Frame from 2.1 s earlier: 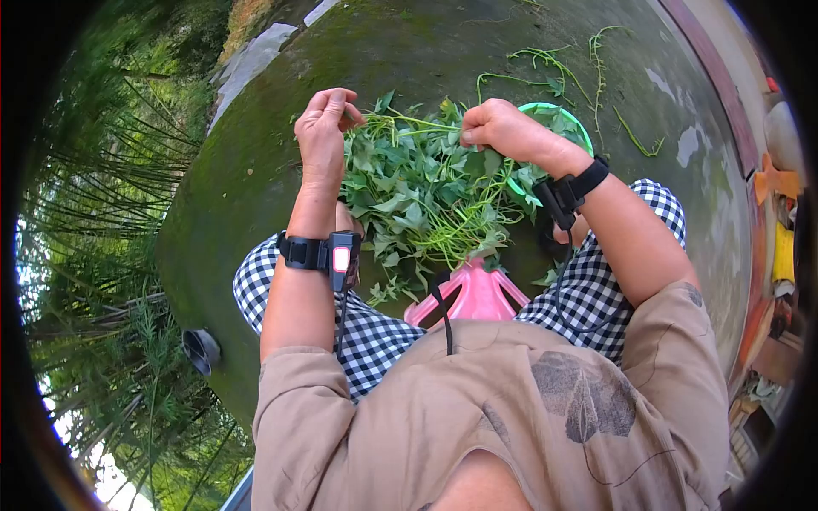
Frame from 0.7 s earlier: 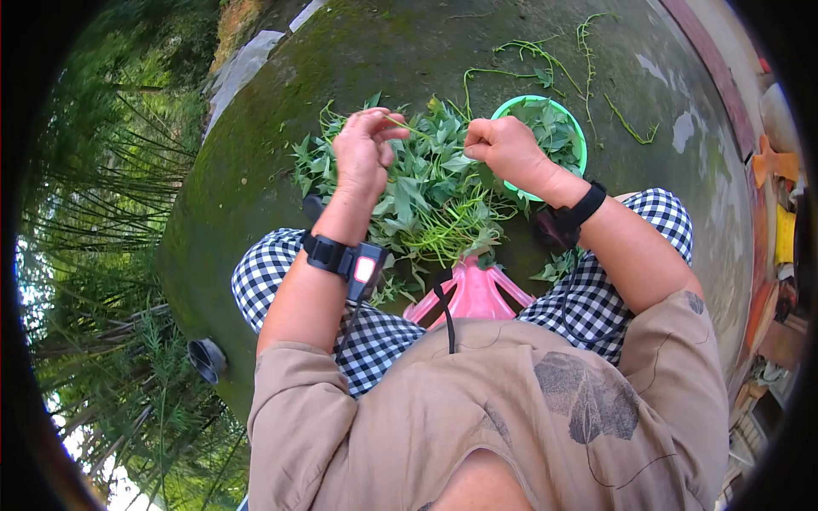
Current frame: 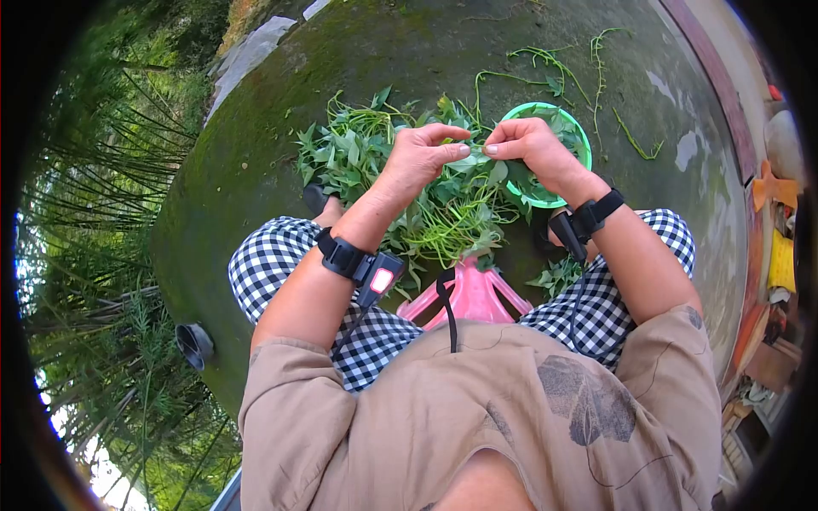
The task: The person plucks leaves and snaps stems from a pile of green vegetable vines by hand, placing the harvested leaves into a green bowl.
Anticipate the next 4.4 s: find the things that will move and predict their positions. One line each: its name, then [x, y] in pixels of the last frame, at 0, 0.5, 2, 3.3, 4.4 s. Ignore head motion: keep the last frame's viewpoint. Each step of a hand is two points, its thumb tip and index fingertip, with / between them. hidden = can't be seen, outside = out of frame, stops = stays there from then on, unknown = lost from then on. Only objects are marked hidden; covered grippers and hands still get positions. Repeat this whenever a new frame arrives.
short leafy vine sprig: [473, 151] [472, 144] [522, 170] [481, 153] [470, 141]
left hand: [469, 148]/[468, 140] [471, 144]/[469, 148] [321, 136]/[322, 128] [404, 111]/[400, 117] [462, 141]/[461, 145]
right hand: [490, 150]/[489, 150] [484, 145]/[483, 139] [514, 151]/[508, 157] [495, 149]/[494, 146] [485, 142]/[481, 134]

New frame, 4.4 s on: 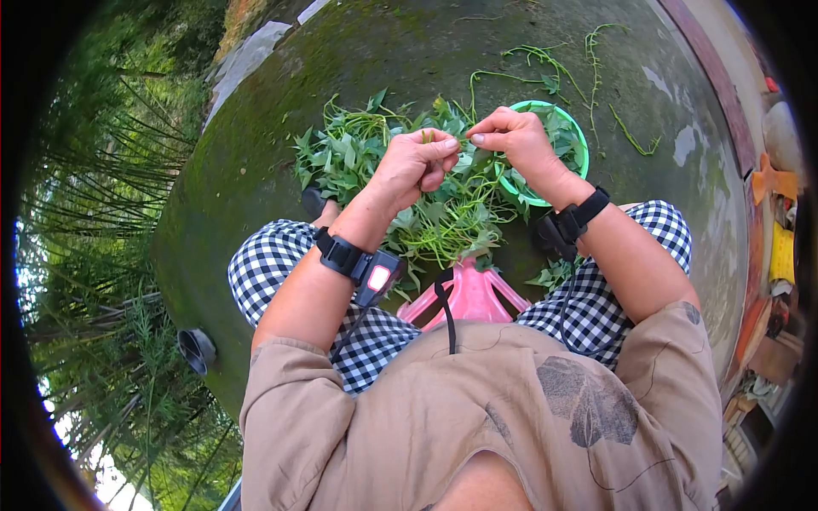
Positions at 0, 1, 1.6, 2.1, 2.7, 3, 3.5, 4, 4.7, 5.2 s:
short leafy vine sprig: [463, 141] [434, 155] [431, 162] [433, 140] [440, 134] [528, 128] hidden hidden hidden hidden
leafy vine cutting with thick stem: [385, 289] [385, 289] [385, 289] [385, 289] [385, 289] [385, 289] [385, 289] [385, 289] [373, 292] [366, 294]
left hand: [454, 141]/[453, 145] [454, 161]/[452, 164] [451, 137]/[457, 143] [424, 109]/[431, 110] [416, 100]/[426, 99] [294, 112]/[298, 110] [195, 248]/[199, 248] [226, 298]/[231, 292] [342, 319]/[343, 325] [362, 305]/[356, 300]
right hand: [478, 141]/[473, 134] [528, 104]/[524, 100] [493, 139]/[500, 148] [442, 148]/[444, 165] [453, 152]/[460, 148] [538, 138]/[541, 138] [512, 181]/[509, 181] [458, 233]/[453, 226] [466, 254]/[461, 245] [461, 251]/[459, 246]

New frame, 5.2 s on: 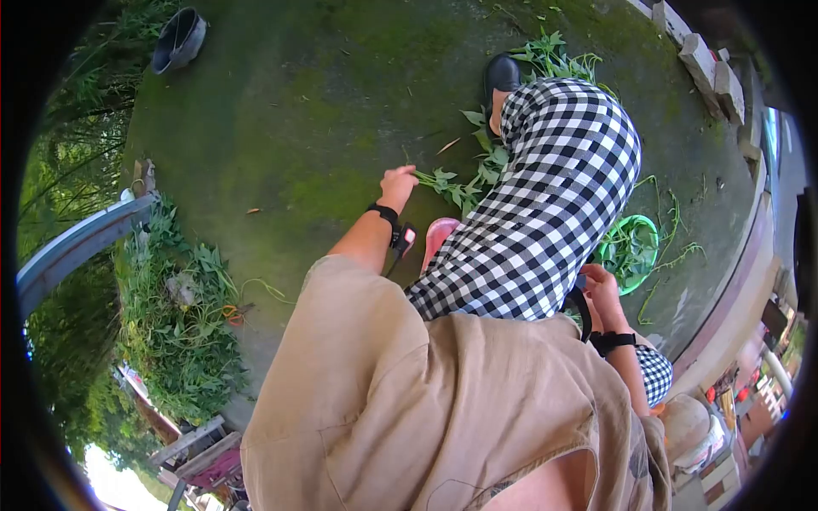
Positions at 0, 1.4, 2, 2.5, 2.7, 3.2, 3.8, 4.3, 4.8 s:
leafy vine cutting with thick stem: [445, 185] [696, 247] [690, 253] [694, 259] [691, 266] [692, 268] [692, 264] [705, 260] [696, 256]
left hand: [413, 179]/[411, 168] [726, 210]/[720, 207] [696, 246]/[690, 249] [698, 248]/[693, 253] [698, 255]/[694, 261] [691, 250]/[686, 256] [692, 242]/[688, 245] [692, 197]/[689, 201] [696, 258]/[693, 256]
right hand: [583, 279]/[580, 270] [707, 267]/[701, 263] [696, 253]/[694, 248] [708, 255]/[705, 248] [707, 259]/[705, 251] [705, 268]/[703, 260] [701, 259]/[699, 255] [733, 270]/[732, 270] [708, 248]/[706, 248]

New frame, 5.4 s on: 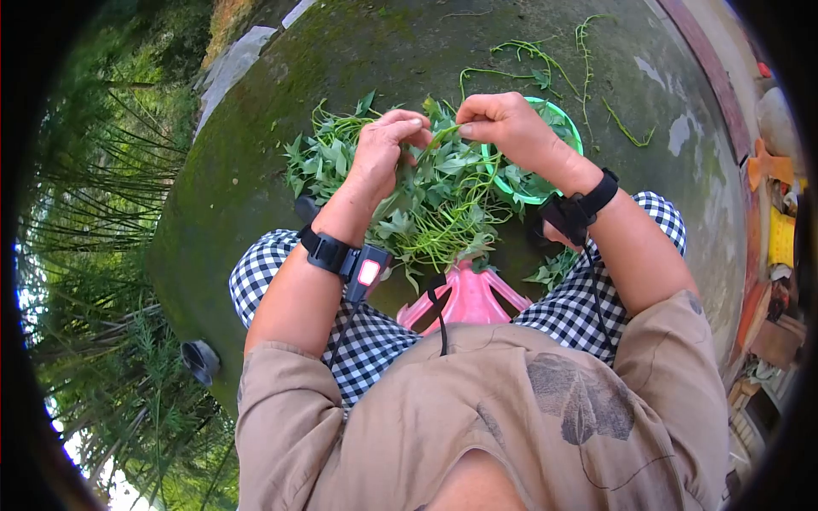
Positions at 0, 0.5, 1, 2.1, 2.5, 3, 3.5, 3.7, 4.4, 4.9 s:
leafy vine cutting with thick stem: [437, 138] [435, 198] [430, 206] [459, 166] [448, 165] [434, 171] [436, 187] [437, 201] [430, 199] [463, 183]
left hand: [416, 121]/[425, 126] [359, 88]/[372, 87] [436, 168]/[439, 170] [453, 170]/[450, 170] [448, 172]/[445, 167] [408, 124]/[415, 125] [370, 131]/[372, 127] [443, 188]/[450, 197] [429, 169]/[433, 176] [411, 145]/[410, 144]
right hand: [462, 132]/[464, 127] [473, 150]/[465, 154] [454, 160]/[450, 155] [476, 144]/[477, 153] [460, 165]/[459, 159] [466, 163]/[463, 158] [490, 160]/[487, 160] [482, 161]/[477, 159] [476, 165]/[470, 159] [508, 159]/[505, 154]

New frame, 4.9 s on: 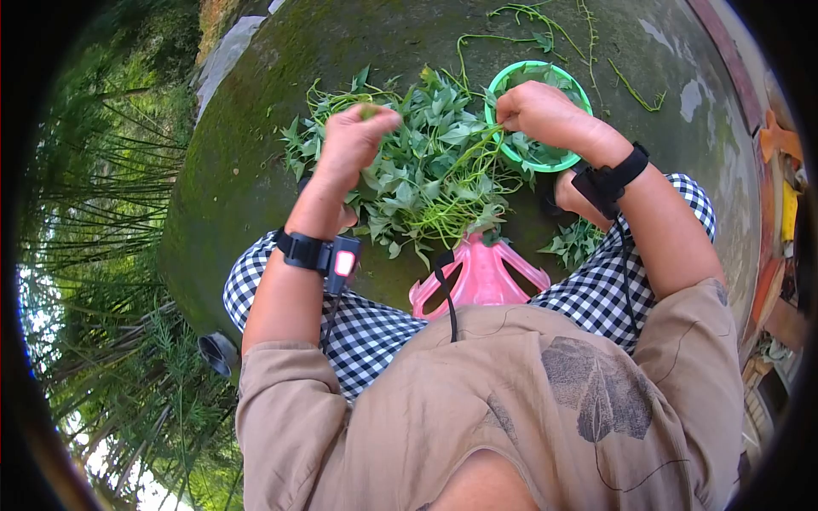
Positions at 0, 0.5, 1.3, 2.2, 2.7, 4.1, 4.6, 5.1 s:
leafy vine cutting with thick stem: [460, 156] [446, 143] [433, 129] [518, 142] hidden hidden hidden hidden
long curved leafy vine: hidden hidden hidden hidden hidden hidden [422, 89] [616, 144]
left hand: [396, 117]/[395, 116] [431, 156]/[432, 164] [412, 101]/[424, 102] [292, 93]/[312, 84] [255, 110]/[271, 108] [295, 119]/[309, 113] [268, 136]/[283, 125] [303, 210]/[314, 190]
right hand: [511, 125]/[507, 120] [481, 127]/[481, 124] [431, 133]/[436, 133] [527, 142]/[526, 140] [459, 237]/[460, 238] [471, 211]/[459, 209] [427, 95]/[424, 95] [637, 111]/[620, 97]

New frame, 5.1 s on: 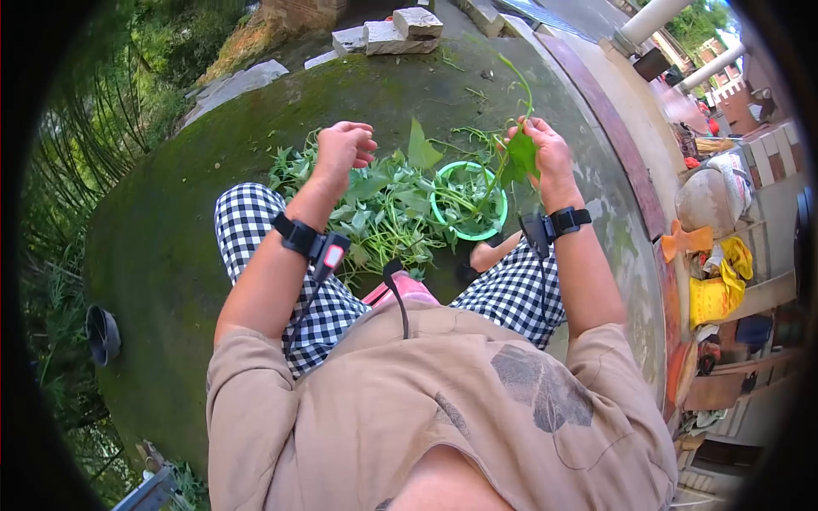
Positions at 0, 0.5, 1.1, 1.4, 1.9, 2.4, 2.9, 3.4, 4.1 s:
long curved leafy vine: [519, 138] [464, 148] [429, 151] [454, 113] [451, 89] [431, 118] [425, 126] [433, 121] [434, 119]
left hand: [367, 130]/[372, 129] [426, 197]/[418, 187] [416, 161]/[414, 134] [360, 102]/[361, 100] [384, 123]/[375, 98] [391, 130]/[391, 132] [409, 115]/[407, 119] [410, 119]/[408, 127] [415, 126]/[408, 128]
right hand: [527, 122]/[521, 119] [480, 139]/[475, 141] [434, 155]/[432, 148] [469, 121]/[462, 125] [474, 108]/[464, 112] [446, 136]/[439, 139] [436, 141]/[428, 146] [450, 128]/[451, 130] [444, 127]/[440, 134]

